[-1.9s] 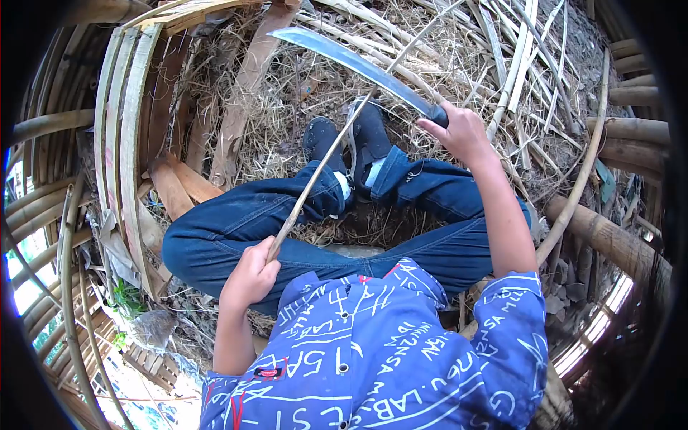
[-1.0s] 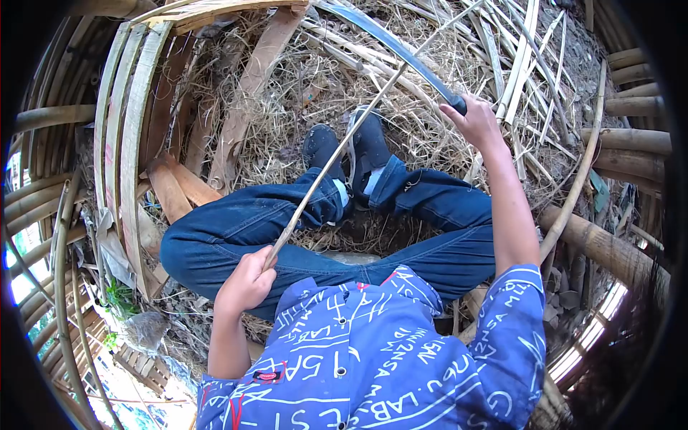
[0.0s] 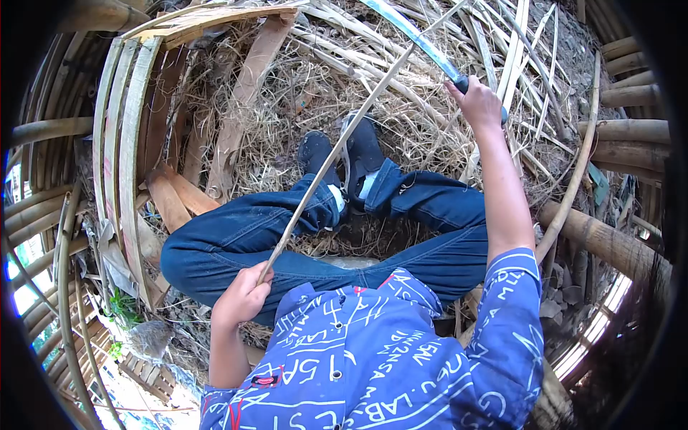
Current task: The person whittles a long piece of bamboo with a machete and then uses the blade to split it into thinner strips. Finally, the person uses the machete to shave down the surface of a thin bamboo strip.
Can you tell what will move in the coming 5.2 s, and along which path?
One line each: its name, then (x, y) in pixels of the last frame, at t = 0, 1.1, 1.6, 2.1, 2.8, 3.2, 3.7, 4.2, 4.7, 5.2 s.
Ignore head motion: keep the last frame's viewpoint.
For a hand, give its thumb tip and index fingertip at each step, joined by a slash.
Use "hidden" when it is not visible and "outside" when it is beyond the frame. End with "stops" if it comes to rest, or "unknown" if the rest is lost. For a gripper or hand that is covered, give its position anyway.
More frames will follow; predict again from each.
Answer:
machete with black handle: (427, 47) (450, 42) (415, 48) (407, 50) (411, 53) (416, 43) (426, 61) (421, 64) (415, 55) (432, 57)
long thin bamboo strip: (351, 127) (348, 127) (344, 130) (334, 131) (338, 129) (341, 133) (335, 128) (334, 126) (333, 133) (341, 139)
left hand: (265, 283)/(266, 278) (259, 288)/(258, 287) (259, 299)/(256, 289) (252, 295)/(250, 286) (259, 291)/(256, 287) (265, 291)/(263, 287) (262, 289)/(260, 285) (262, 291)/(258, 285) (265, 288)/(264, 284) (265, 287)/(266, 286)
right hand: (444, 81)/(468, 88) (466, 82)/(483, 95) (440, 90)/(455, 98) (426, 89)/(450, 94) (435, 85)/(461, 86) (443, 82)/(468, 90) (438, 100)/(445, 120) (437, 111)/(447, 120) (432, 95)/(457, 99) (454, 91)/(480, 95)

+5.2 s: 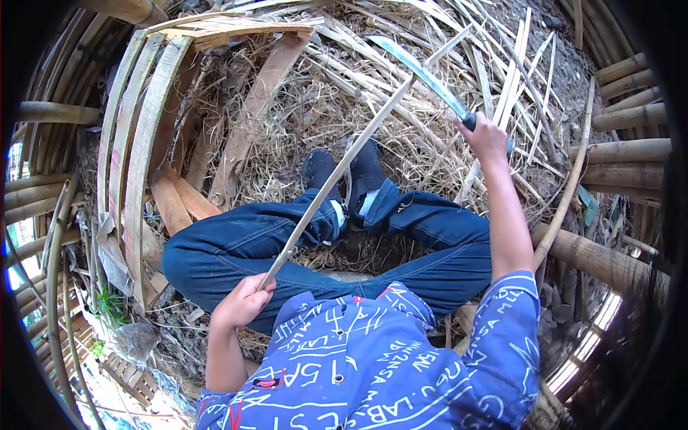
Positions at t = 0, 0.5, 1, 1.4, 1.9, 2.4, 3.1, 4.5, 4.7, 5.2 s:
machete with black handle: (435, 85) (414, 89) (423, 78) (398, 89) (430, 82) (417, 104) (353, 170) (298, 216) (348, 177) (341, 177)
long thin bamboo strip: (349, 156) (351, 156) (348, 153) (353, 156) (353, 153) (348, 163) (347, 171) (337, 185) stops
left hand: (268, 292)/(269, 291) (268, 293)/(270, 292) (265, 298)/(265, 296) (270, 292)/(273, 288) (267, 295)/(267, 292) (271, 291)/(270, 287) (284, 281)/(274, 285) stops
right hand: (454, 117)/(477, 122) (455, 130)/(466, 127) (459, 118)/(466, 115) (434, 133)/(439, 134) (466, 124)/(471, 121) (409, 160)/(413, 165) (363, 241)/(368, 242) (360, 244)/(366, 233) (394, 217)/(401, 212) (398, 209)/(408, 203)

